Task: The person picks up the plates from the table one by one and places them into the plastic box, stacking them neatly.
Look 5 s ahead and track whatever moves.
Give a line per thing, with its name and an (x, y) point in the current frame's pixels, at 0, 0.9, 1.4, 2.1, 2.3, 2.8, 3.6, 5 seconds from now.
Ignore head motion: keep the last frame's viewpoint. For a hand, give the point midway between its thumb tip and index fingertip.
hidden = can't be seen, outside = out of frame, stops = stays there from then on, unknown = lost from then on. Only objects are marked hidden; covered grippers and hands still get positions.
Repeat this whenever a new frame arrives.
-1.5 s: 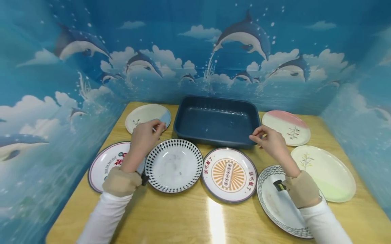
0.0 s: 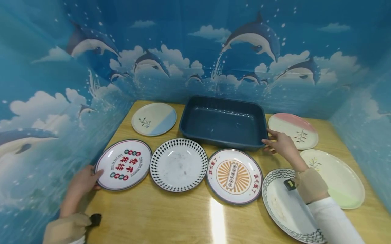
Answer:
white plate with red characters and colored circles: (123, 165) (119, 162) (130, 147) (175, 127) (185, 126) (213, 128) (223, 120) (215, 124)
left hand: (96, 171) (92, 167) (104, 151) (150, 128) (162, 125) (189, 122) (186, 116) (183, 122)
right hand: (264, 135) (264, 134) (264, 134) (265, 130) (261, 126) (241, 125) (249, 120) (233, 129)

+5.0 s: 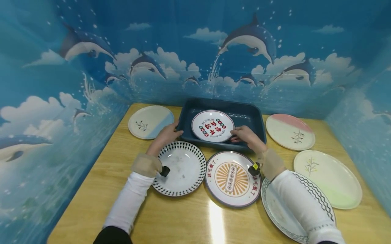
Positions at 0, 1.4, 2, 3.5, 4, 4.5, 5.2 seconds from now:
cream and blue oval plate: (151, 122) (151, 122) (151, 122) (148, 117) (181, 112) (216, 131) (225, 133)
right hand: (231, 131) (256, 136) (257, 137) (257, 137) (259, 126) (247, 130) (252, 135)

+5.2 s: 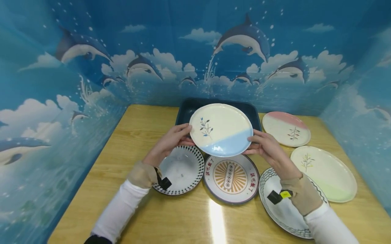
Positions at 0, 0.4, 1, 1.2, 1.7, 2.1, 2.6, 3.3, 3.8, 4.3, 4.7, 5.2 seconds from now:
cream and blue oval plate: (221, 130) (222, 114) (218, 123) (217, 123) (213, 124) (211, 123) (208, 123) (210, 119) stops
white plate with black diamond rim: (177, 169) (177, 169) (177, 169) (177, 169) (177, 169) (177, 169) (177, 169) (177, 169) (177, 169) (175, 167) (175, 167) (165, 166)
left hand: (192, 125) (181, 109) (176, 124) unknown
right hand: (248, 132) (247, 115) (240, 124) (238, 125) (235, 127) (233, 125) (232, 125) (249, 127) (256, 134) unknown

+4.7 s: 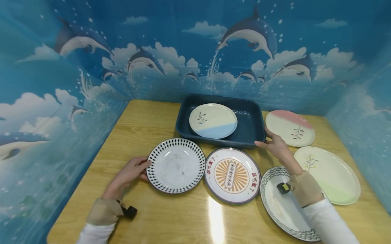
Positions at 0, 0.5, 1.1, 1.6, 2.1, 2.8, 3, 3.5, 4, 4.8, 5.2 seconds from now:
white plate with black diamond rim: (176, 165) (166, 164) (182, 137) (216, 139) (220, 145) (226, 124) (228, 114) (220, 118) (218, 119) (215, 119) (214, 119)
left hand: (152, 161) (140, 159) (155, 136) (188, 133) (193, 138) (192, 118) (187, 116) (181, 123) stops
right hand: (260, 133) (261, 133) (258, 128) (247, 137) (247, 147) (254, 129) (253, 120) (245, 121) (240, 122) (234, 122) (235, 123)

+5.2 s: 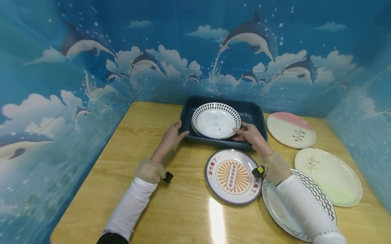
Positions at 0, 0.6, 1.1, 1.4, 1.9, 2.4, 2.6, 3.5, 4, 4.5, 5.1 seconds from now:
white plate with orange sunburst: (233, 177) (233, 177) (233, 177) (233, 177) (234, 176) (234, 176) (230, 178) (226, 156) (227, 157) (228, 152) (225, 122)
right hand: (236, 124) (245, 130) (258, 134) (260, 134) stops

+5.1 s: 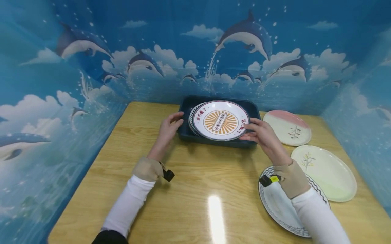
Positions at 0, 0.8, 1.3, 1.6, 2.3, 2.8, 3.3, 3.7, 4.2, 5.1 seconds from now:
white plate with orange sunburst: (221, 121) (218, 120) (217, 120) (217, 121) (213, 120) stops
white plate with black wavy rim: (291, 201) (291, 201) (291, 201) (291, 201) (291, 201) (291, 201) (291, 201) (291, 201) (297, 198) (287, 191)
right hand: (246, 121) (240, 121) (238, 119) (238, 119) (234, 120) (268, 123) (302, 157) (309, 175) (307, 176) (306, 172)

